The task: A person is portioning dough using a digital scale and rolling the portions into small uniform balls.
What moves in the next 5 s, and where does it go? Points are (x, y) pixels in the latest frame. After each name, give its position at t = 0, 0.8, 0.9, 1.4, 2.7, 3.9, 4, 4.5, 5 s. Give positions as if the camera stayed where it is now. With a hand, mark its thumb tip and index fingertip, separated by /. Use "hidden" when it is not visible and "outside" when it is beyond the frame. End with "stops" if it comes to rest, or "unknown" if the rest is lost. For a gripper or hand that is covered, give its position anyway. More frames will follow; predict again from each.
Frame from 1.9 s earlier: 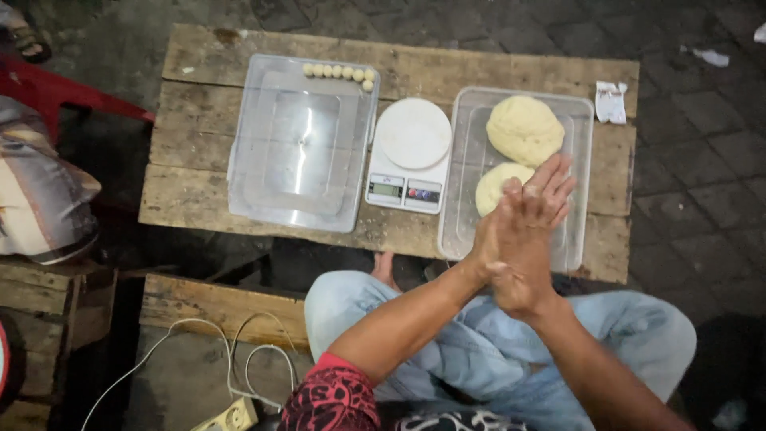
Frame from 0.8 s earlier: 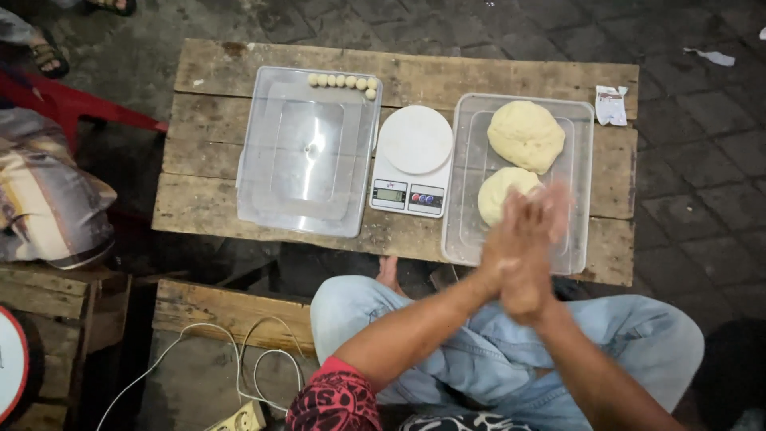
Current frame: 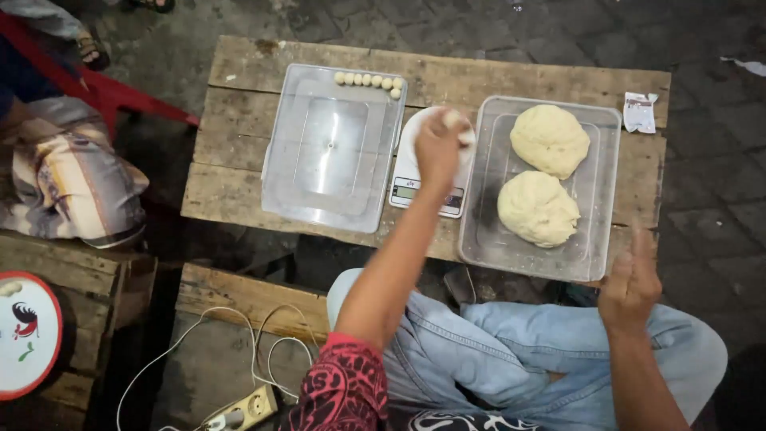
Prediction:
small dough ball: (452, 119) (402, 104) stops
small dough ball: hidden hidden hidden hidden (622, 222) (447, 141) stops
left hand: (459, 130)/(452, 114) (383, 115)/(376, 106) (402, 105)/(401, 111) (549, 233)/(553, 218) (590, 243)/(596, 203) (432, 138)/(424, 128) (429, 134)/(419, 123) (433, 98)/(433, 92) (445, 149)/(438, 129)
right hand: (624, 257)/(633, 226) (599, 251)/(601, 242) (583, 248)/(592, 243) (565, 219)/(587, 199) (631, 225)/(634, 209) (606, 242)/(602, 235) (608, 241)/(602, 235) (602, 241)/(597, 240) (592, 240)/(590, 244)

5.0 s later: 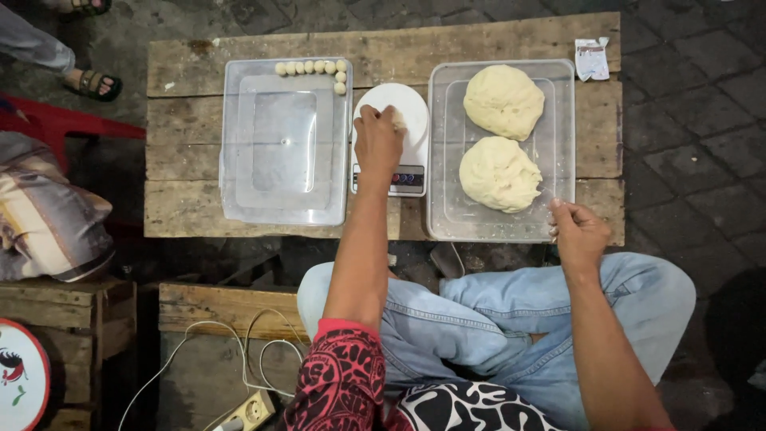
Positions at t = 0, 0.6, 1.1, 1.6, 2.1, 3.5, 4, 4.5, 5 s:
left hand: (399, 132)/(388, 111) (541, 224)/(549, 211) (515, 184)/(539, 174) (518, 219)/(539, 200) (539, 233)/(540, 193) (532, 216)/(553, 189) (525, 211)/(531, 190) (500, 178)/(526, 158) (498, 182)/(528, 159)
right hand: (556, 204)/(555, 207) (571, 173)/(539, 162) (518, 211)/(519, 160) (514, 209)/(522, 142) (495, 223)/(512, 153) (488, 212)/(500, 153) (510, 206)/(511, 136) (493, 236)/(501, 175) (475, 247)/(473, 186)

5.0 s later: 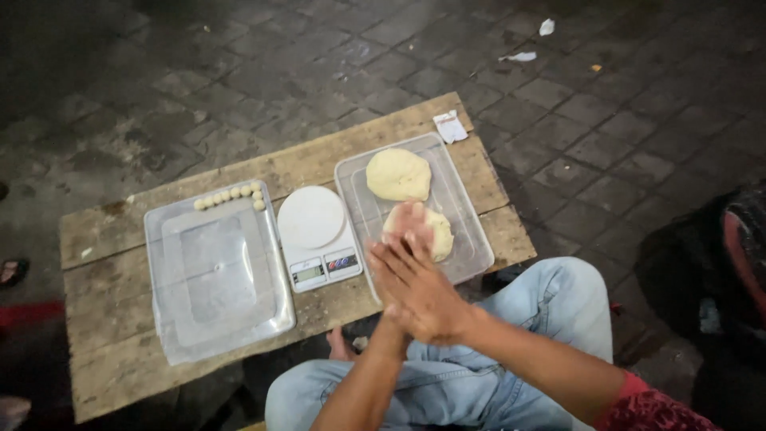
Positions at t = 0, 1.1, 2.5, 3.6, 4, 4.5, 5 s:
left hand: (391, 244)/(407, 219) (377, 243)/(385, 214) (408, 242)/(411, 232) (246, 226)/(229, 212) (247, 222)/(232, 206) (245, 219)/(223, 202) (422, 287)/(418, 278)
right hand: (389, 303)/(367, 254) (397, 264)/(379, 217) (393, 237)/(380, 194) (453, 236)/(447, 223) (451, 234)/(446, 227) (451, 242)/(448, 235) (431, 250)/(439, 218)

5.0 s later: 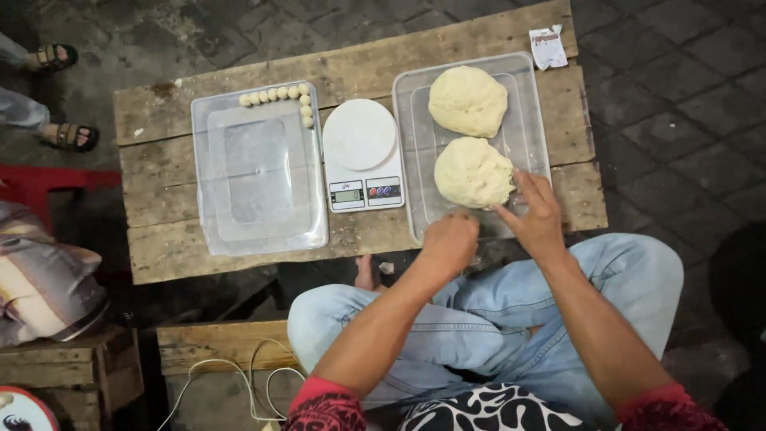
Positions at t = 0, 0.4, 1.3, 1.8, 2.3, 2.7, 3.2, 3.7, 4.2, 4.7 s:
small dough ball: hidden hidden (499, 202) (503, 209) (534, 193) (507, 174) (484, 182) (473, 175) (382, 144) (362, 142)
left hand: (468, 240)/(467, 228) (474, 242)/(474, 230) (477, 233)/(478, 228) (476, 231)/(479, 232) (482, 242)/(484, 234) (498, 204)/(481, 168) (479, 179)/(478, 170) (478, 180)/(478, 161) (398, 143)/(389, 134) (351, 134)/(341, 130)
right hand: (491, 205)/(513, 172) (493, 209)/(512, 182) (496, 208)/(499, 195) (504, 207)/(511, 191) (545, 190)/(552, 177) (566, 188)/(539, 161) (548, 192)/(541, 162) (480, 214)/(512, 166) (523, 214)/(558, 181) (529, 205)/(541, 180)

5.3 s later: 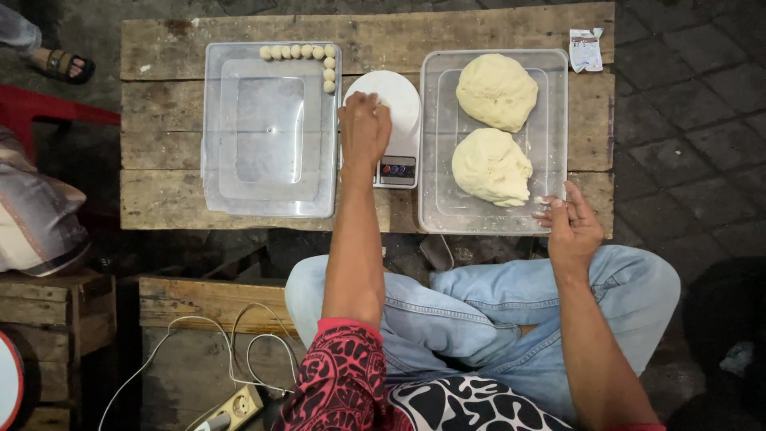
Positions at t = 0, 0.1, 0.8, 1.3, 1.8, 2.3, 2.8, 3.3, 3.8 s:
left hand: (379, 103)/(376, 94) (372, 105)/(366, 90) (491, 171)/(502, 172) (475, 150)/(460, 133) (409, 94)/(409, 86) (563, 191)/(561, 136) (526, 159)/(565, 170) (493, 147)/(541, 131) (516, 212)/(528, 167)
right hand: (560, 202)/(569, 182) (559, 202)/(568, 183) (551, 195)/(550, 193) (538, 195)/(541, 193) (537, 191)/(539, 180) (588, 137)/(568, 135) (563, 183)/(586, 113) (482, 222)/(501, 147) (514, 177)/(540, 109)

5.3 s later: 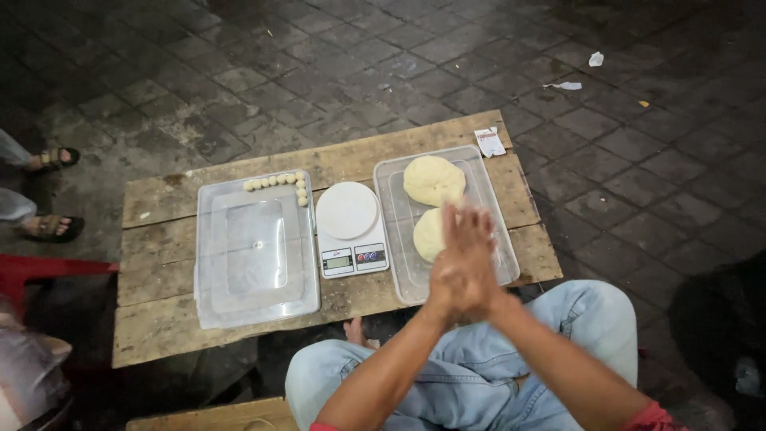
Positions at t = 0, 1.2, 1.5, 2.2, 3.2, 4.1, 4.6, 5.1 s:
left hand: (461, 275)/(465, 230) (440, 199)/(458, 200) (423, 223)/(440, 204) (449, 252)/(458, 241) (445, 274)/(448, 264) (419, 225)/(434, 214) (419, 234)/(423, 231) (294, 199)/(292, 191)
right hand: (448, 263)/(454, 202) (440, 240)/(431, 190) (435, 236)/(430, 191) (442, 233)/(434, 196) (432, 233)/(422, 196) (406, 257)/(399, 217) (419, 222)/(416, 183) (432, 189)/(429, 163)

